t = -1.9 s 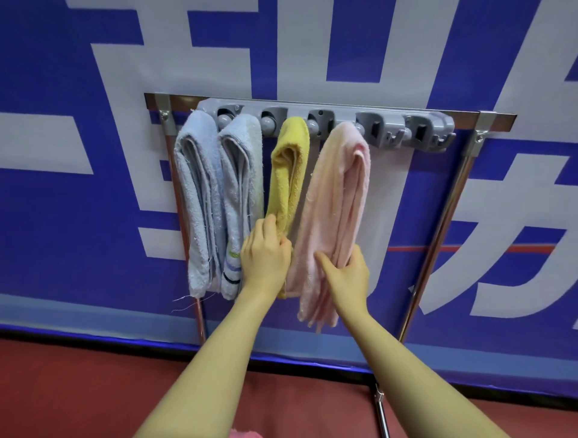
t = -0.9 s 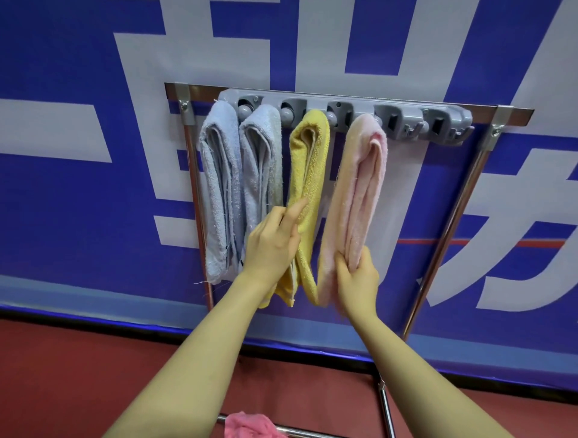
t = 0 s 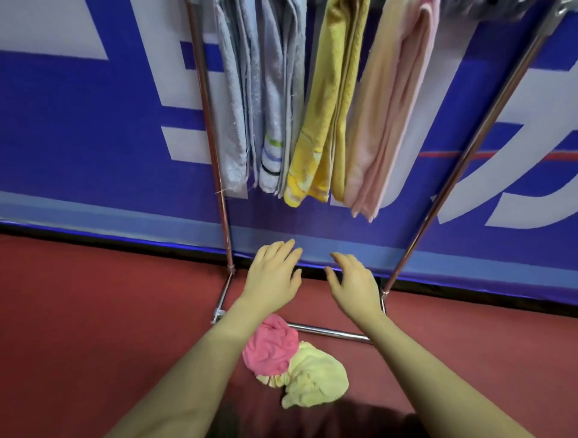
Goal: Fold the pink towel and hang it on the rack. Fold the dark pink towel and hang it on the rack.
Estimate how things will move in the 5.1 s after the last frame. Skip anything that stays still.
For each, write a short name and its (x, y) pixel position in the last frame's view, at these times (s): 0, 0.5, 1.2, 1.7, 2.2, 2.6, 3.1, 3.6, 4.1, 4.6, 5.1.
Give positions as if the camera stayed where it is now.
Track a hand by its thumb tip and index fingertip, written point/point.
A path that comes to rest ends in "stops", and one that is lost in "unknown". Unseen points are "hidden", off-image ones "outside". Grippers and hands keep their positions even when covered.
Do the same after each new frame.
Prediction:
dark pink towel: (271, 346) (271, 346) (269, 339) (280, 336) (324, 332) (373, 330) (338, 331) (341, 311) (379, 303) (295, 316) (400, 288)
left hand: (297, 272)/(294, 258) (273, 320)/(275, 310) (273, 347)/(272, 346) (280, 314)/(278, 316) (294, 303)/(293, 308) (349, 271)/(346, 274) (361, 184)/(363, 194) (338, 212)/(330, 214) (342, 187)/(337, 198) (333, 187)/(322, 192) (300, 190)/(297, 198)
right hand: (327, 269)/(332, 256) (300, 319)/(299, 313) (282, 342)/(285, 347) (296, 313)/(293, 320) (352, 253)/(346, 256) (403, 224)/(391, 226) (398, 221)/(402, 205) (394, 154)/(381, 166) (428, 187)/(416, 174) (354, 179)/(336, 179) (421, 178)/(397, 182)

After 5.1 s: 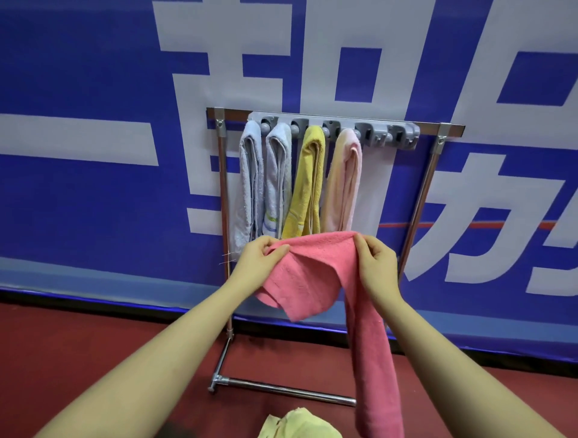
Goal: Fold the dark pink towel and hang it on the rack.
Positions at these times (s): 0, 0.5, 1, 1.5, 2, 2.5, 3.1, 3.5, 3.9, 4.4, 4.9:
dark pink towel: (348, 298) (313, 310) (303, 308) (318, 322) (310, 320) (314, 320) (335, 324) (307, 329) (293, 326) (314, 319) (324, 318)
left hand: (289, 244)/(287, 249) (328, 230)/(325, 234) (292, 238)/(288, 242) (317, 216)/(315, 216) (315, 230)/(316, 232) (321, 230)/(321, 235) (305, 265)/(299, 271) (307, 235)/(304, 234) (314, 222)/(315, 216) (304, 217)/(305, 212) (320, 220)/(320, 223)
right hand: (358, 236)/(346, 239) (328, 240)/(321, 237) (338, 227)/(329, 236) (338, 241)/(333, 241) (333, 217)/(330, 223) (340, 220)/(338, 215) (386, 209)/(377, 209) (359, 238)/(359, 234) (330, 238)/(321, 237) (323, 233)/(322, 235) (336, 220)/(335, 223)

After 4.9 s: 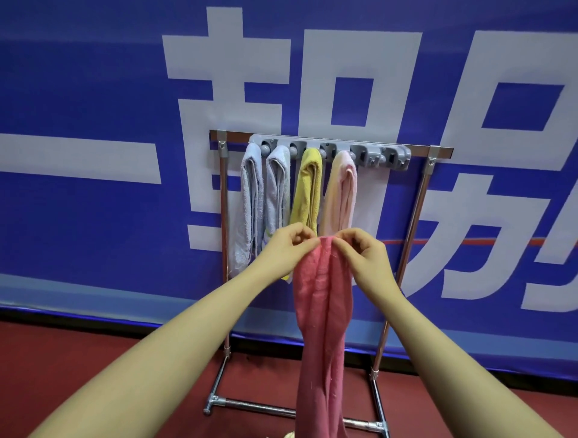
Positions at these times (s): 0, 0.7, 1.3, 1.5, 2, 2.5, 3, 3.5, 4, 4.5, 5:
dark pink towel: (322, 334) (310, 329) (312, 334) (316, 332) (319, 332) (322, 331) (328, 334) (329, 334) (323, 334) (326, 331) (318, 332)
left hand: (318, 238)/(318, 242) (332, 228)/(331, 232) (303, 239)/(295, 239) (300, 239)/(297, 234) (300, 232)/(304, 233) (300, 229)/(293, 233) (301, 243)/(309, 233) (304, 260)/(317, 259) (320, 253)/(325, 248) (336, 237)/(338, 237) (337, 238)/(335, 238)
right hand: (333, 238)/(332, 241) (336, 248)/(336, 247) (347, 245)/(343, 237) (349, 241)/(350, 238) (362, 235)/(360, 236) (369, 233)/(369, 234) (370, 232)/(368, 234) (366, 237)/(364, 238) (354, 243)/(352, 242) (339, 238)/(337, 235) (335, 253)/(331, 236)

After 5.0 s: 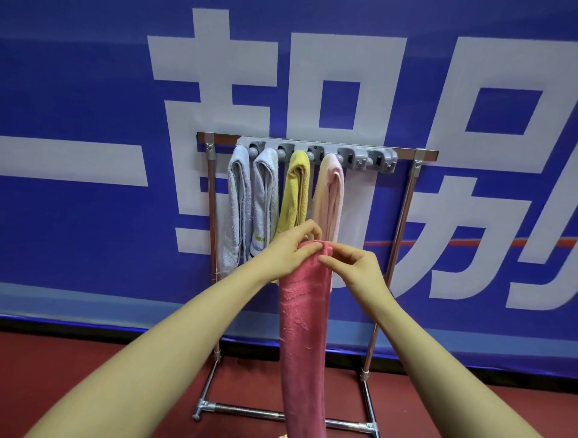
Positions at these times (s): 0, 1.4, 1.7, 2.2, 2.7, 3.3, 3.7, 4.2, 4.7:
dark pink towel: (303, 336) (296, 336) (300, 327) (336, 305) (303, 307) (305, 293) (304, 303) (293, 302) (331, 322)
left hand: (322, 241)/(321, 241) (308, 236)/(308, 234) (298, 226)/(292, 214) (321, 253)/(320, 254) (317, 224)/(317, 225) (293, 205)/(292, 210) (290, 205)/(287, 211) (279, 207)/(282, 208) (318, 264)/(313, 243)
right hand: (320, 256)/(317, 240) (334, 243)/(332, 233) (325, 224)/(326, 218) (357, 190)/(357, 186) (357, 224)/(353, 222) (316, 256)/(310, 260) (315, 264)/(324, 250) (314, 253)/(318, 252) (340, 237)/(342, 238)

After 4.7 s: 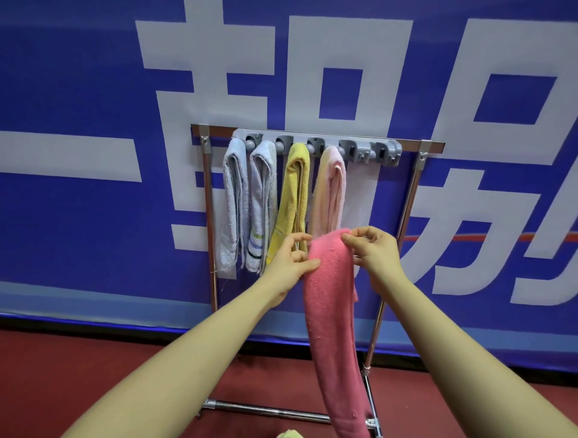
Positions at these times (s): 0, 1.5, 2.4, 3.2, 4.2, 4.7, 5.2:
dark pink towel: (332, 325) (314, 302) (347, 316) (342, 308) (340, 296) (330, 295) (340, 299)
left hand: (319, 264)/(313, 242) (321, 225)/(320, 204) (338, 240)/(342, 229) (322, 234)/(314, 196) (334, 221)/(339, 202) (319, 212)/(321, 200) (334, 225)/(333, 200)
right hand: (342, 235)/(345, 237) (338, 243)/(346, 241) (365, 227)/(368, 219) (354, 229)/(365, 215) (363, 224)/(375, 205) (349, 225)/(361, 205) (363, 227)/(368, 211)

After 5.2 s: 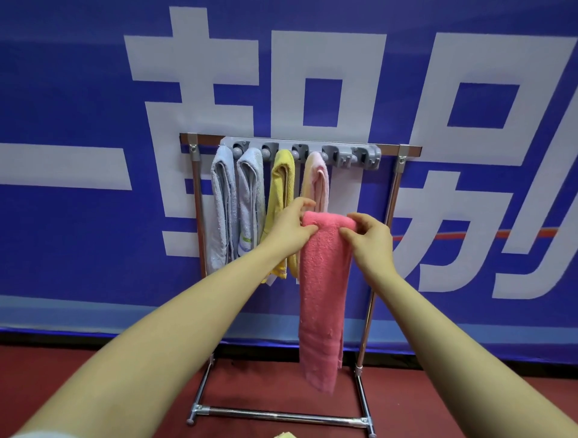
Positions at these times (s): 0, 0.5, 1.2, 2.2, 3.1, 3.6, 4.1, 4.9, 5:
dark pink towel: (323, 295) (312, 291) (321, 278) (340, 211) (333, 219) (335, 214) (347, 219) (344, 222) (343, 222)
left hand: (316, 225)/(315, 202) (314, 217)/(307, 206) (334, 209)/(330, 192) (346, 149)/(347, 155) (339, 155)/(338, 156) (330, 167)/(331, 156) (336, 188)/(345, 172) (334, 166)/(342, 150) (336, 167)/(343, 150)
right hand: (343, 227)/(347, 212) (342, 226)/(340, 228) (342, 214)/(331, 216) (357, 148)/(354, 151) (361, 166)/(351, 173) (350, 174)/(345, 182) (362, 174)/(356, 171) (351, 165)/(351, 154) (349, 168)/(348, 160)

